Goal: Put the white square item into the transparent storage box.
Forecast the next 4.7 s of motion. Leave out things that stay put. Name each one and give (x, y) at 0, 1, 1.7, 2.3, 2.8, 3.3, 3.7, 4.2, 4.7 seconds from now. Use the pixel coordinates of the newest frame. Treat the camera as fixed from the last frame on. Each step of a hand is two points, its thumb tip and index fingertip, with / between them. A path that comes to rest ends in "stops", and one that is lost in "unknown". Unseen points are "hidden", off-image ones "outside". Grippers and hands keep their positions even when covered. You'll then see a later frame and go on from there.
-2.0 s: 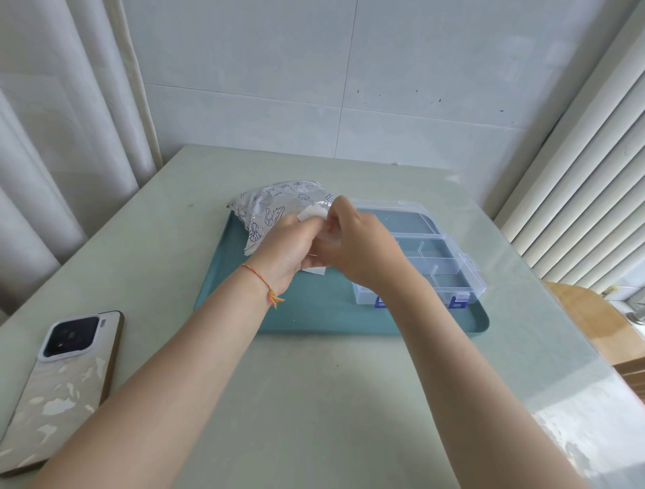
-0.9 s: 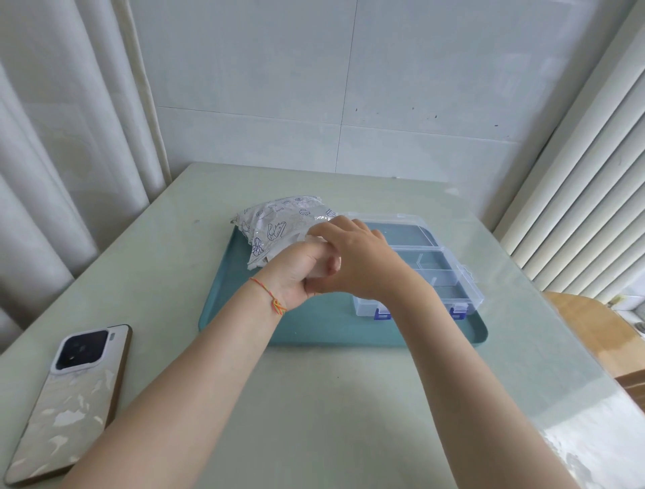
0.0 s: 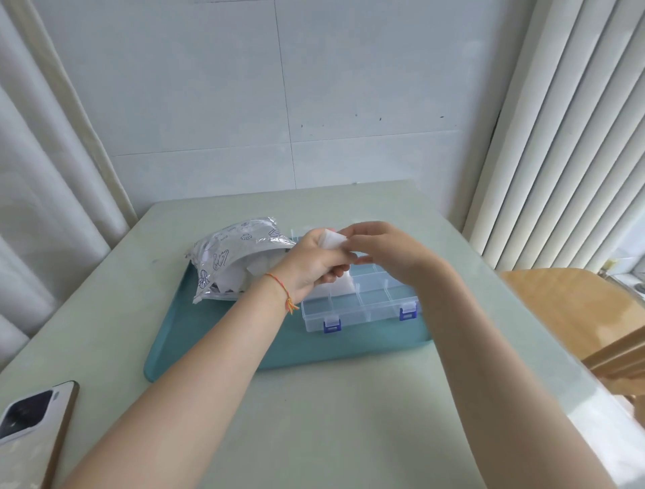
first stack of white square pads: (333, 240) (339, 262) (335, 271) stops
left hand: (358, 261)/(353, 251) (310, 262)/(315, 263) (306, 254)/(319, 234) (317, 254)/(331, 243) (315, 266)/(331, 265) (284, 258)/(293, 253) (222, 273)/(230, 262) (252, 297)/(257, 297) (251, 293)/(259, 300)
right hand: (345, 247)/(336, 254) (351, 254)/(344, 254) (344, 262)/(339, 268) (351, 240)/(354, 239) (349, 265)/(347, 265) (327, 243)/(322, 249) (268, 286)/(291, 251) (278, 274)/(294, 254) (283, 275)/(295, 285)

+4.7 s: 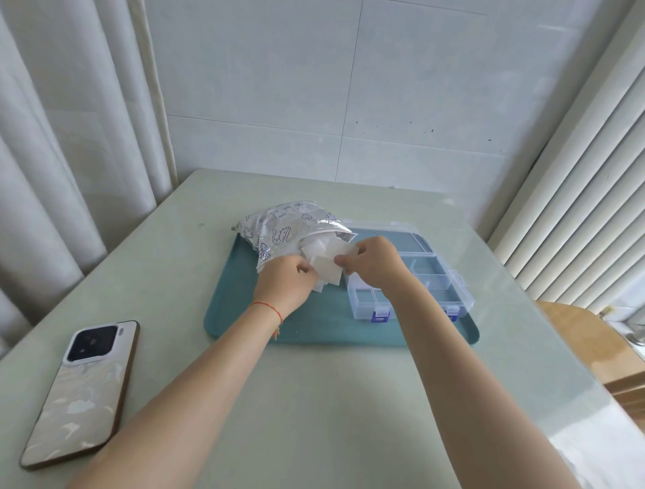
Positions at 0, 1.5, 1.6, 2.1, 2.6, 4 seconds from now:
second stack of white square pads: (326, 267) (315, 267) (310, 273) (307, 280) (322, 277) (297, 282)
left hand: (307, 271)/(314, 279) (303, 273)/(308, 268) (292, 282)/(299, 279) (291, 283)/(298, 289) (314, 274)/(324, 273) (287, 287)/(299, 284)
right hand: (340, 260)/(354, 271) (332, 253)/(341, 262) (343, 252)/(346, 260) (323, 266)/(327, 265) (328, 275)/(340, 285) (322, 259)/(322, 255)

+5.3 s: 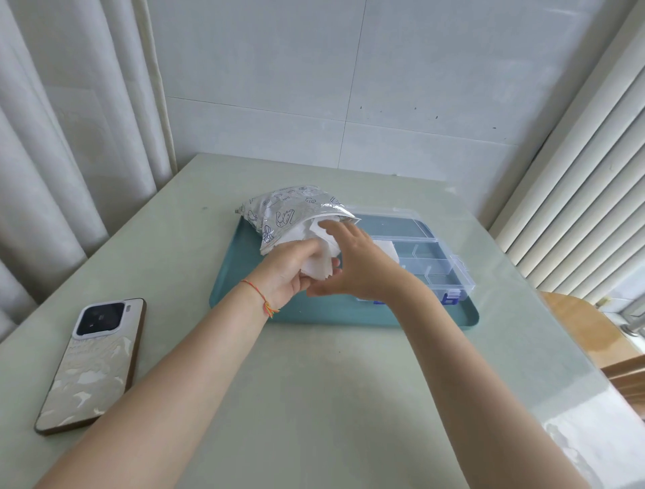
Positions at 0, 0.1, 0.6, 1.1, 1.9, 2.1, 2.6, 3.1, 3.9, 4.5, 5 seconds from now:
second stack of white square pads: (316, 262) (318, 267) (324, 268) (379, 235) (413, 260) stops
third stack of white square pads: hidden hidden hidden hidden hidden hidden hidden (318, 252) (328, 254) (372, 205) (362, 223)
left hand: (322, 251)/(334, 253) (331, 250)/(339, 252) (346, 251)/(350, 248) (403, 260)/(404, 249) (425, 296)/(404, 227) (424, 294)/(405, 227) (307, 243)/(301, 258) (304, 256)/(295, 269) (317, 270)/(315, 274) (323, 241)/(317, 239) (351, 212)/(353, 209)
right hand: (304, 291)/(317, 223) (301, 290)/(313, 227) (313, 281)/(316, 222) (388, 242)/(377, 239) (419, 255)/(428, 249) (425, 252)/(422, 248) (338, 236)/(345, 242) (323, 236)/(336, 240) (340, 240)/(346, 246) (377, 209)/(375, 210) (370, 218)/(375, 219)

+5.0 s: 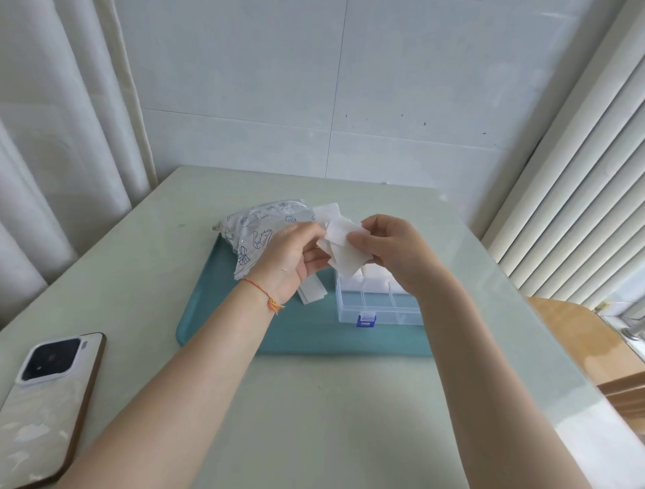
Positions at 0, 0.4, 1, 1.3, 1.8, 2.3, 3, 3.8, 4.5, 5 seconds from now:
third stack of white square pads: (342, 242) (346, 230) (335, 236) (332, 233) (338, 259) (339, 260) (336, 240) (336, 239) (330, 230) (322, 229)
left hand: (329, 232)/(331, 229) (319, 242)/(327, 240) (319, 231)/(334, 231) (312, 232)/(322, 232) (327, 272)/(341, 272) (334, 287)/(351, 272) (317, 260)/(335, 250) (327, 253)/(337, 242) (328, 245)/(339, 235) (314, 231)/(328, 226)
right hand: (351, 237)/(356, 238) (358, 226)/(364, 231) (346, 230)/(353, 236) (350, 228)/(357, 233) (344, 244)/(348, 244) (344, 246)/(345, 247) (349, 234)/(354, 233) (345, 238)/(349, 240) (341, 230)/(354, 237) (336, 235)/(344, 244)

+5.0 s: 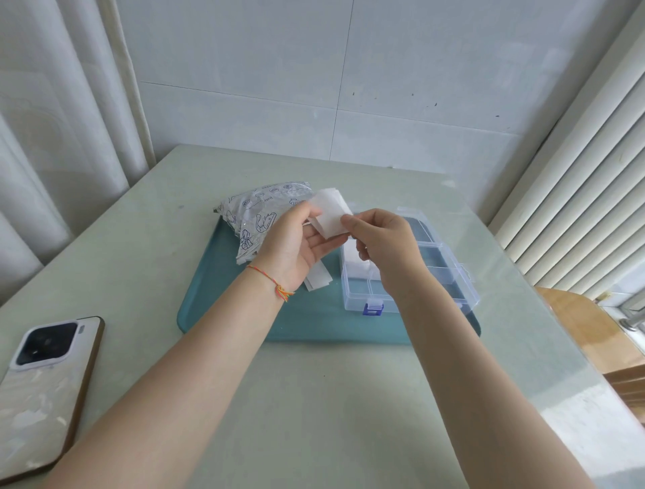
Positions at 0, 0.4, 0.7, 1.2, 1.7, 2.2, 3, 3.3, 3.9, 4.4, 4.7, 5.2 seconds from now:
third stack of white square pads: (330, 213) (313, 216) (331, 237) (330, 247) (321, 252) (326, 246) (322, 256) (322, 260) (328, 244) (402, 235) (414, 237) (415, 254)
left hand: (322, 215)/(336, 210) (331, 212)/(339, 211) (338, 227)/(348, 218) (339, 229)/(352, 225) (342, 220)/(347, 226) (312, 198)/(355, 230) (320, 194)/(345, 236) (327, 192)/(347, 236) (342, 212)/(344, 214) (407, 202)/(414, 193) (419, 204)/(429, 196) (391, 233)/(403, 235)
right hand: (344, 219)/(352, 230) (327, 227)/(327, 220) (313, 275)/(329, 187) (311, 269)/(316, 223) (311, 276)/(320, 223) (310, 274)/(319, 218) (307, 285)/(317, 234) (308, 289)/(318, 239) (336, 242)/(358, 202) (414, 225)/(428, 226) (424, 231)/(437, 228) (429, 247)/(416, 246)

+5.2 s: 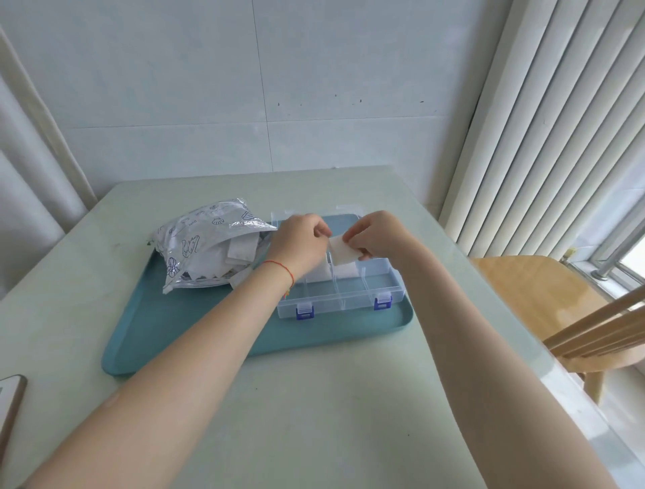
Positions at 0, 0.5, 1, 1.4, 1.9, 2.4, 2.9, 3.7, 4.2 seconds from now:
third stack of white square pads: (343, 250) (340, 247) (344, 264) (341, 263) (330, 268) stops
small folded white pad: (241, 278) (241, 278) (241, 278) (241, 278) (241, 278) (219, 283) (172, 234) (205, 240) (264, 268)
loose bunch of white square pads: hidden hidden hidden hidden (235, 249) (235, 249) (236, 251) (252, 262) (271, 250)
left hand: (316, 233)/(330, 233) (318, 254)/(330, 255) (322, 251)/(330, 259) (313, 242)/(321, 255) (202, 273)/(208, 288) (210, 286)/(220, 297) (171, 241)/(164, 267) (202, 252)/(204, 257) (256, 259)/(279, 258)
right hand: (357, 241)/(345, 241) (358, 237)/(348, 241) (360, 249)/(358, 250) (341, 236)/(346, 243) (221, 298)/(252, 279) (244, 275)/(240, 281) (251, 253)/(251, 250) (271, 253)/(273, 254) (291, 241)/(290, 238)

